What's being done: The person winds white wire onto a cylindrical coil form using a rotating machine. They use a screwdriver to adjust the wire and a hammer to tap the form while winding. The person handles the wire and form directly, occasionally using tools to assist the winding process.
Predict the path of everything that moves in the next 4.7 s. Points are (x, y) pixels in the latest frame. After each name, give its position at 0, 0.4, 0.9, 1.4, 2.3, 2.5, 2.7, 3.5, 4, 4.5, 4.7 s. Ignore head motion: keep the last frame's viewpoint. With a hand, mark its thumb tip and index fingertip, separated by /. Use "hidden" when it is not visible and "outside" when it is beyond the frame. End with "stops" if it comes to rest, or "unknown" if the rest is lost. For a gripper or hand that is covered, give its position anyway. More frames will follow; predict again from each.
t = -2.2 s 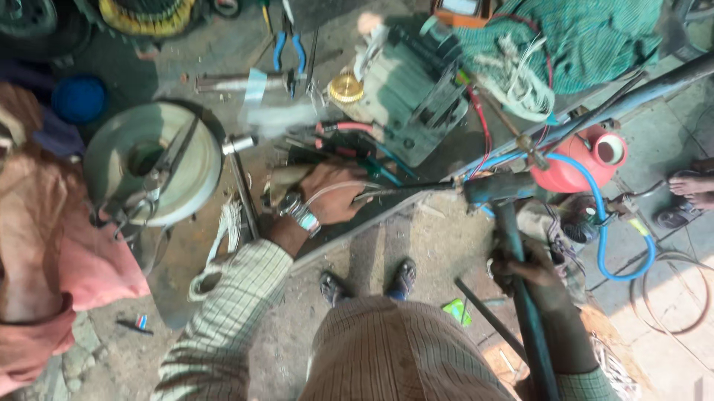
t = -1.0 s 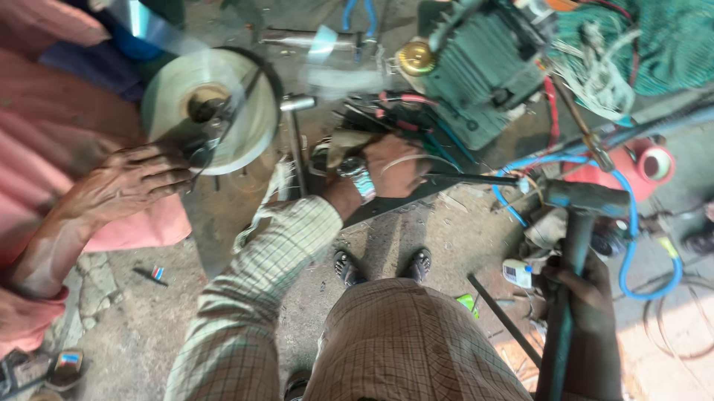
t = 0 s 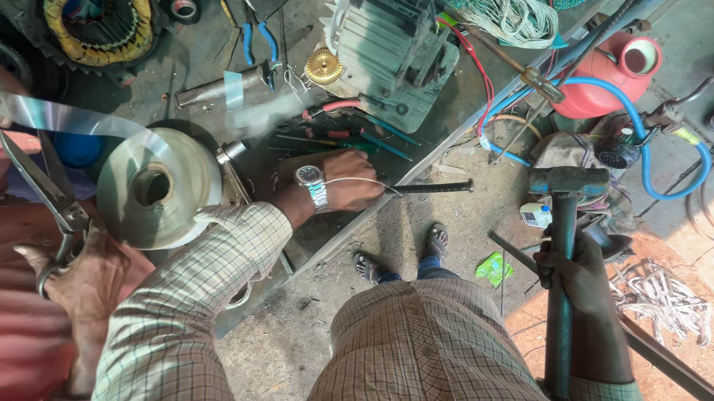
sledge hammer with dark handle: (563, 243) (589, 240) (563, 224) (571, 233) (666, 221) (580, 220) (548, 250) (561, 238) (529, 234) (593, 217) (517, 233)
long dark steel rod: (430, 188) (464, 174) (471, 172) (471, 169) (458, 166) (459, 166) (451, 170) (447, 171) (445, 169) (443, 165) (430, 172)
cylindrical metal coil form with white windings: (312, 173) (344, 164) (348, 173) (348, 172) (339, 169) (337, 169) (329, 168) (331, 169) (330, 165) (325, 167) (318, 169)
left hand: (368, 204)/(373, 192) (402, 187)/(397, 176) (420, 182)/(430, 167) (426, 184)/(423, 171) (407, 185)/(408, 172) (402, 184)/(407, 171) (399, 184)/(401, 169) (400, 183)/(401, 171) (394, 187)/(396, 177) (385, 186)/(399, 164) (374, 192)/(383, 178)
right hand: (542, 257)/(546, 235) (564, 257)/(570, 230) (545, 252)/(544, 223) (577, 224)/(558, 229) (681, 211)/(640, 212) (587, 205)/(568, 222) (548, 239)/(533, 249) (546, 250)/(548, 236) (509, 253)/(515, 240) (566, 208)/(572, 209) (499, 246)/(500, 233)

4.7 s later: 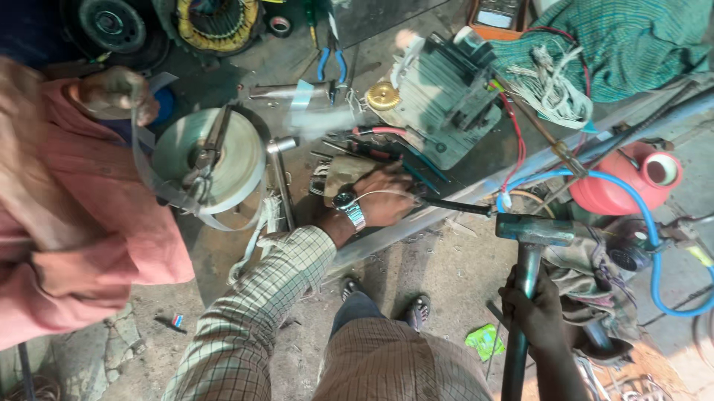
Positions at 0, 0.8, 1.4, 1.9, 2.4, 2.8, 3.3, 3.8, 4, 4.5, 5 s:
sledge hammer with dark handle: (524, 284) (539, 282) (503, 277) (487, 259) (484, 248) (481, 251) (550, 258) (544, 253) (465, 253) (449, 214) (455, 211)
long dark steel rod: (455, 206) (442, 204) (435, 200) (430, 196) (432, 201) (433, 197) (427, 194) (421, 195) (414, 196) (411, 199) (407, 197)
cylindrical metal coil form with white windings: (355, 178) (346, 178) (340, 175) (335, 173) (335, 175) (333, 174) (330, 173) (327, 172) (322, 170) (324, 170) (344, 184)
left hand: (399, 211)/(410, 201) (396, 207)/(401, 199) (389, 204)/(395, 197) (383, 203)/(393, 189) (397, 207)/(398, 199) (393, 201)/(397, 190) (390, 201)/(385, 194) (385, 200)/(381, 193) (380, 197)/(377, 190) (380, 200)/(379, 192) (340, 208)/(382, 158)
right hand: (505, 292)/(508, 280) (542, 275)/(529, 270) (510, 265)/(493, 265) (491, 246)/(478, 258) (473, 240)/(474, 247) (481, 239)/(475, 241) (573, 255)/(541, 245) (557, 245)/(538, 240) (466, 236)/(458, 244) (438, 201)/(441, 200) (441, 201)/(445, 198)

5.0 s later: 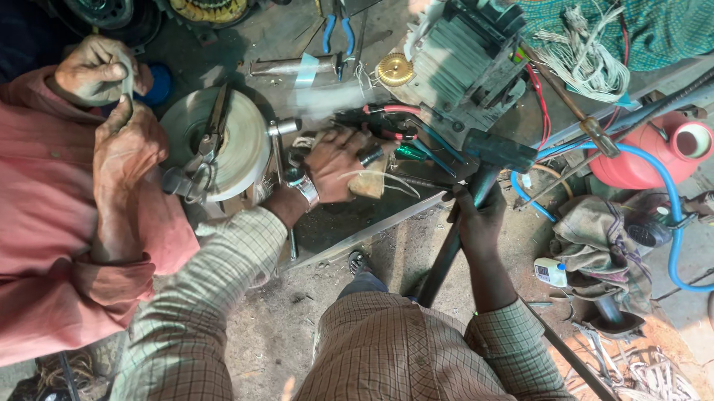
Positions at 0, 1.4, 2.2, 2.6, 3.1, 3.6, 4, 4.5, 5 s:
sledge hammer with dark handle: (474, 198) (581, 254) (522, 256) (567, 259) (540, 259) (519, 251) (541, 248) (591, 219) (587, 41)
long dark steel rod: (422, 183) (494, 195) (475, 194) (475, 192) (466, 189) (464, 194) (465, 196) (468, 199) (467, 191)
cylindrical metal coil form with white windings: (355, 169) (386, 168) (378, 167) (377, 166) (373, 165) (373, 167) (376, 167) (376, 176) (371, 174)
left hand: (351, 194)/(395, 141) (440, 199)/(450, 185) (430, 199)/(443, 188) (431, 198)/(445, 184) (424, 197)/(429, 185) (423, 198)/(423, 190) (429, 197)/(438, 189) (435, 199)/(434, 193) (438, 188)/(439, 179)
right hand: (458, 188)/(463, 184) (612, 240)/(577, 239) (549, 235)/(527, 246) (594, 243)/(567, 238) (548, 241)/(530, 250) (526, 230)/(514, 247) (529, 229)/(529, 239) (579, 196)/(579, 207) (561, 22)/outside

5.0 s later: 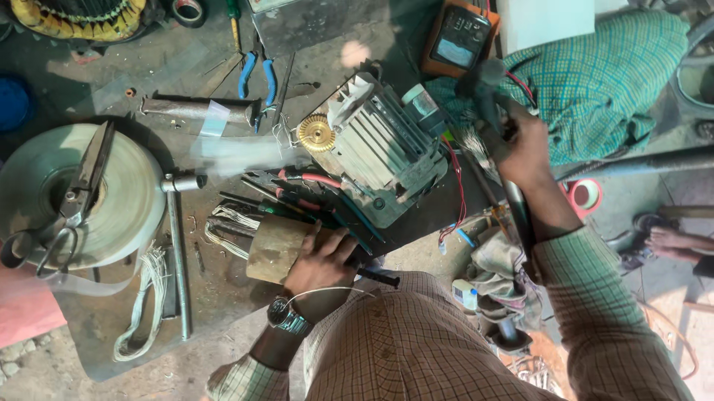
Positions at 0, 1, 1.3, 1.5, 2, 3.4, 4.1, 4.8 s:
sledge hammer with dark handle: (502, 150) (448, 122) stops
long dark steel rod: (379, 277) (373, 280) (370, 275) (377, 268) (462, 275) (283, 169) (300, 190) (300, 190)
cylindrical metal coil form with white windings: (281, 252) (286, 248) (279, 254) (286, 249) (290, 246) (287, 254) (290, 249) (262, 257)
left hand: (351, 272)/(354, 260) (350, 269)/(344, 269) (315, 250)/(325, 257) (321, 236)/(342, 236) (301, 231)/(330, 219) (311, 277)/(326, 246) (309, 299)/(244, 223) (215, 272)/(263, 238)
right hand: (481, 127)/(492, 98) (436, 213)/(428, 203) (371, 276)/(370, 266) (394, 268)/(393, 270) (530, 289)/(522, 279) (346, 232)/(341, 225) (359, 254)/(352, 243) (328, 253)/(311, 228)

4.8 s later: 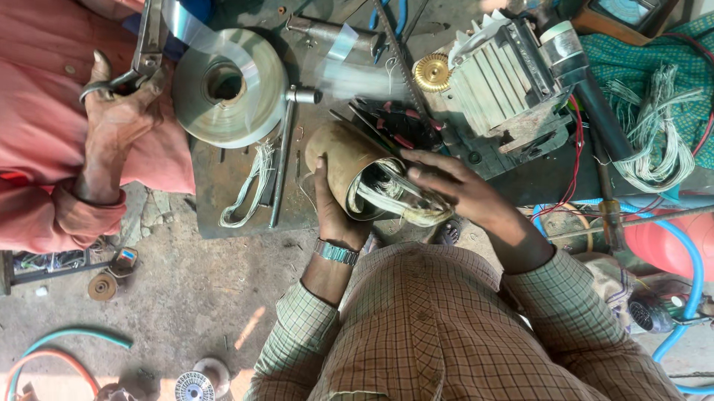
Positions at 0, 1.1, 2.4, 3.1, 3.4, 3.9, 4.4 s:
cylindrical metal coil form with white windings: (354, 167) (359, 159) (356, 156) (362, 160) (363, 160) (356, 154) (354, 151)
left hand: (314, 162)/(357, 156) (358, 190)/(324, 169) (389, 172)/(392, 143) (405, 183)/(407, 151) (404, 185)/(408, 155) (389, 170)/(392, 141) (383, 160)/(388, 135)
right hand: (414, 179)/(404, 155) (404, 169)/(403, 142) (439, 192)/(435, 173) (420, 196)/(424, 191) (422, 193)/(421, 189) (423, 182)/(417, 173) (422, 165)/(423, 168)

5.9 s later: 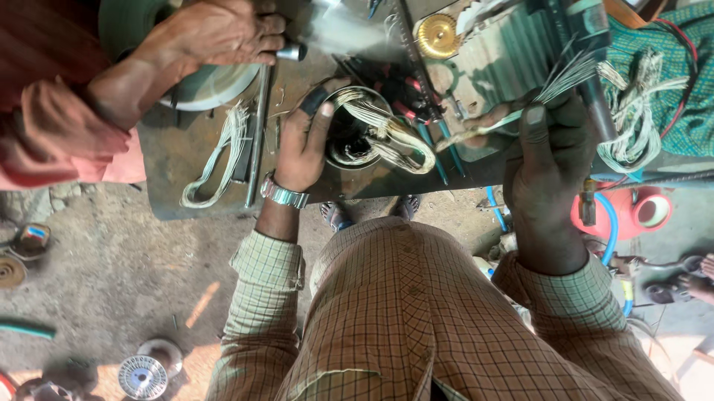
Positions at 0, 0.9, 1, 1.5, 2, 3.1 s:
bundle of cut white wire strands: (522, 109) (512, 53) (514, 49) (503, 90) (515, 111) (517, 103)
left hand: (329, 104)/(341, 82) (325, 103)/(334, 82) (326, 100)/(336, 81) (330, 101)/(333, 90) (356, 140)/(317, 103) (319, 87)/(269, 34)
right hand: (537, 106)/(520, 102) (533, 48)/(513, 54) (511, 58)/(494, 53) (443, 120)/(433, 110) (419, 142)/(418, 128) (431, 92)/(421, 80)

